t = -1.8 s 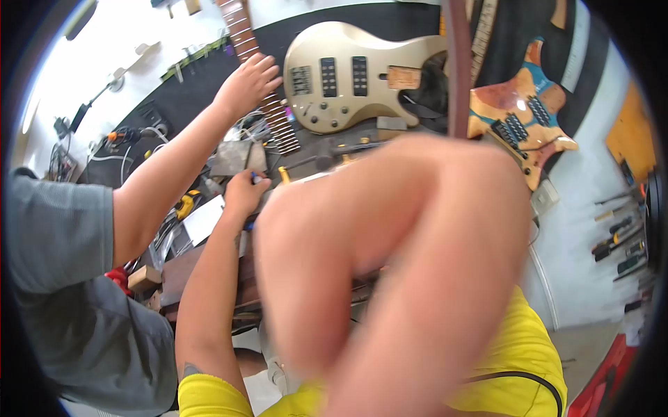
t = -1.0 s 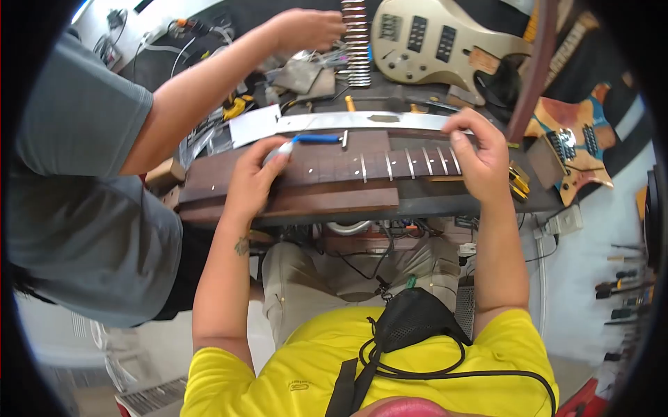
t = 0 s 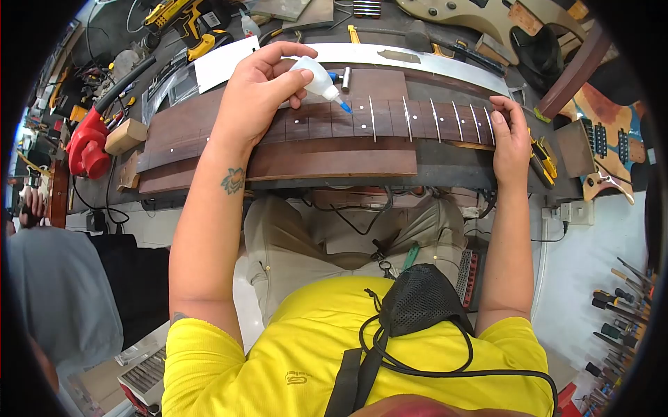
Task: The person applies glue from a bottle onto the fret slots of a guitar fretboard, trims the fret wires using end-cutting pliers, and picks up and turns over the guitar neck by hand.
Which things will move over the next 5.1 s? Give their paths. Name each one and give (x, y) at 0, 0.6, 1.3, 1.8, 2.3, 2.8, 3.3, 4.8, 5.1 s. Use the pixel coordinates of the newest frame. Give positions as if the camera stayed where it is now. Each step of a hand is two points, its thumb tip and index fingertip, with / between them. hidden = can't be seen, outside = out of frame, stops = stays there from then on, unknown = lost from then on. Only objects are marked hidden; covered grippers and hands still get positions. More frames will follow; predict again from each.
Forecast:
white glue bottle with blue nozzle: (317, 79) (317, 77) (309, 68) (302, 61) (339, 50) (364, 61) (364, 63) (342, 43) (339, 41)
guitar neck with dark wood fretboard: (332, 120) (332, 120) (331, 120) (331, 119) (354, 118) (366, 117) stops
left hand: (309, 70)/(316, 53) (310, 69)/(314, 50) (302, 60)/(304, 43) (291, 54)/(291, 39) (326, 33)/(342, 25) (359, 45)/(371, 37) (362, 47)/(372, 39) (334, 30)/(343, 21) (330, 28)/(339, 20)
right hand: (494, 108)/(492, 99) (495, 108)/(491, 99) (494, 109)/(491, 100) (494, 109)/(491, 101) (461, 148)/(485, 97) stops

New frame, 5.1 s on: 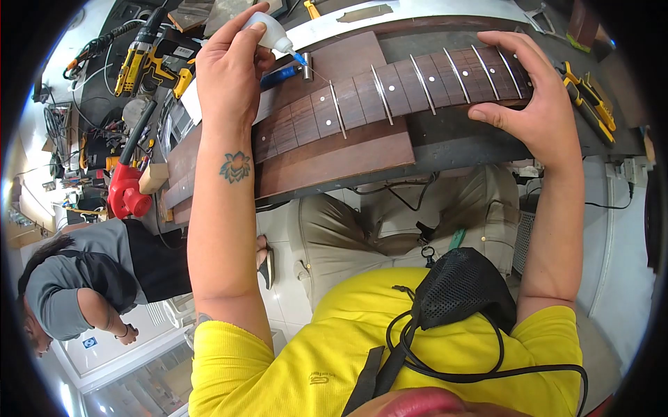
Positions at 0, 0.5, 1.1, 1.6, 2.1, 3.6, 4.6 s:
white glue bottle with blue nozzle: (271, 34) (230, 28) (219, 21) (287, 14) stops
yellow and black end-cutting pliers: (589, 108) (589, 108) (589, 108) (589, 108) (589, 108) (491, 207) (474, 207)
guitar neck with dark wood fretboard: (316, 116) (315, 116) (299, 120) (305, 118) (309, 122) (293, 130) (297, 131)
left hand: (256, 27)/(266, 10) (212, 32)/(217, 16) (230, 19)/(216, 12) (289, 20)/(268, 11) (302, 141)/(269, 107) (312, 146)/(274, 108) (312, 148)/(275, 111)
right hand: (469, 114)/(484, 39) (472, 111)/(485, 38) (472, 112)/(485, 35) (473, 110)/(488, 35) (504, 80)/(518, 27) (482, 275)/(486, 210) (465, 281)/(475, 201)

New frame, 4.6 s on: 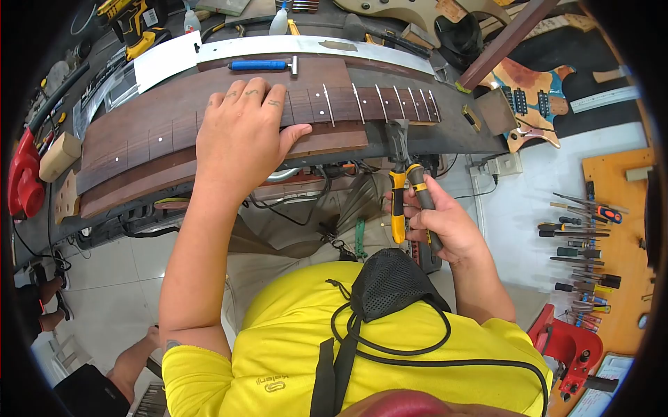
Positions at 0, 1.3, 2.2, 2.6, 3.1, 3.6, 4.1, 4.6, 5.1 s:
right hand: (415, 219)/(402, 174) (415, 218)/(401, 175) (410, 218)/(399, 178) (407, 221)/(397, 174) (414, 221)/(393, 192) (392, 195)/(388, 201) (393, 207)/(385, 199) (400, 201)/(384, 197) (388, 196)/(386, 202)

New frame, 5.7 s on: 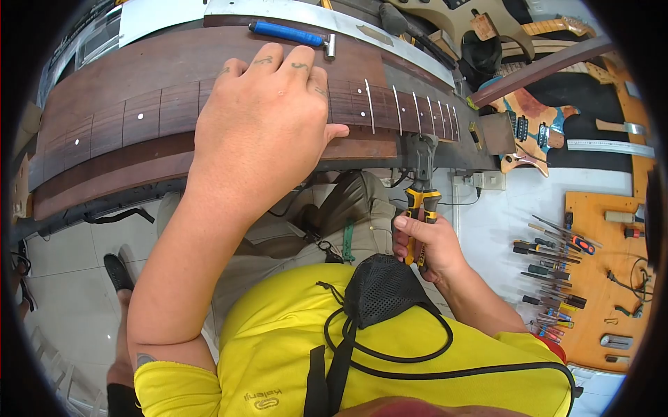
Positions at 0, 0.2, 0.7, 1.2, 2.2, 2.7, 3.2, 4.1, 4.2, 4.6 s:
guitar neck with dark wood fretboard: (333, 102) (333, 102) (332, 102) (352, 108) (368, 112) (371, 112) hidden hidden hidden (373, 112)
left hand: (324, 122)/(309, 76) (325, 122)/(309, 74) (327, 121)/(310, 76) (344, 127)/(327, 84) (358, 131)/(342, 89) (356, 132)/(343, 90) unknown
right hand: (397, 213)/(403, 220) (398, 217)/(404, 221) (420, 242)/(400, 212) (422, 242)/(408, 204) (433, 241)/(414, 213) (429, 241)/(415, 214) (432, 242)/(418, 217) (431, 244)/(418, 216) stops

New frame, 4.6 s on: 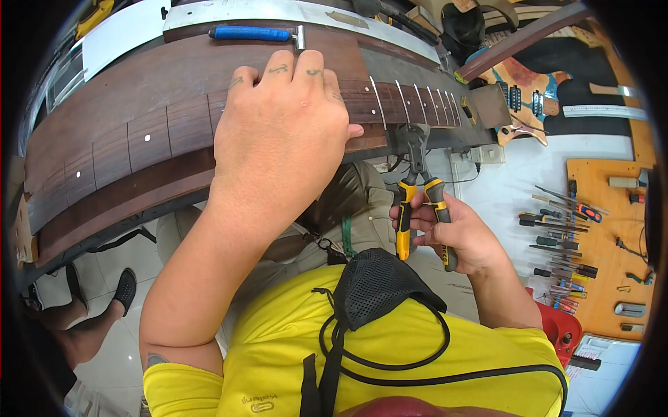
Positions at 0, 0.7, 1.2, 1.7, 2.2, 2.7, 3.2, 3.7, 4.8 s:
guitar neck with dark wood fretboard: (353, 102) (352, 101) (353, 101) (355, 101) (356, 100) (359, 102) (356, 102) (383, 108) (387, 107)
right hand: (428, 233)/(415, 201) (439, 242)/(403, 202) (420, 221)/(396, 212) (409, 220)/(394, 217) (405, 212)/(391, 215) (395, 213)/(399, 218) (416, 233)/(400, 212) (421, 242)/(398, 205) (433, 244)/(404, 210)

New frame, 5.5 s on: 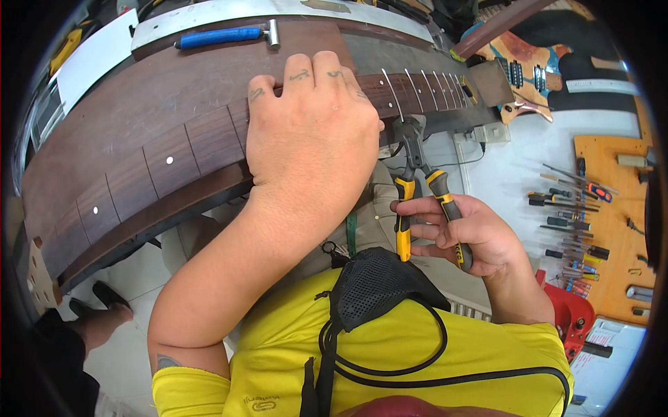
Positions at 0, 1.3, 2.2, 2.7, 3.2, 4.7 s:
left hand: (359, 120)/(331, 83) (357, 120)/(332, 83) (357, 119)/(330, 82) (354, 116)/(328, 82) (336, 103)/(327, 83) (354, 120)/(324, 85)
right hand: (441, 238)/(406, 204) (439, 235)/(410, 205) (438, 232)/(406, 200) (440, 235)/(399, 205) (407, 209)/(398, 215) (396, 211)/(403, 218)

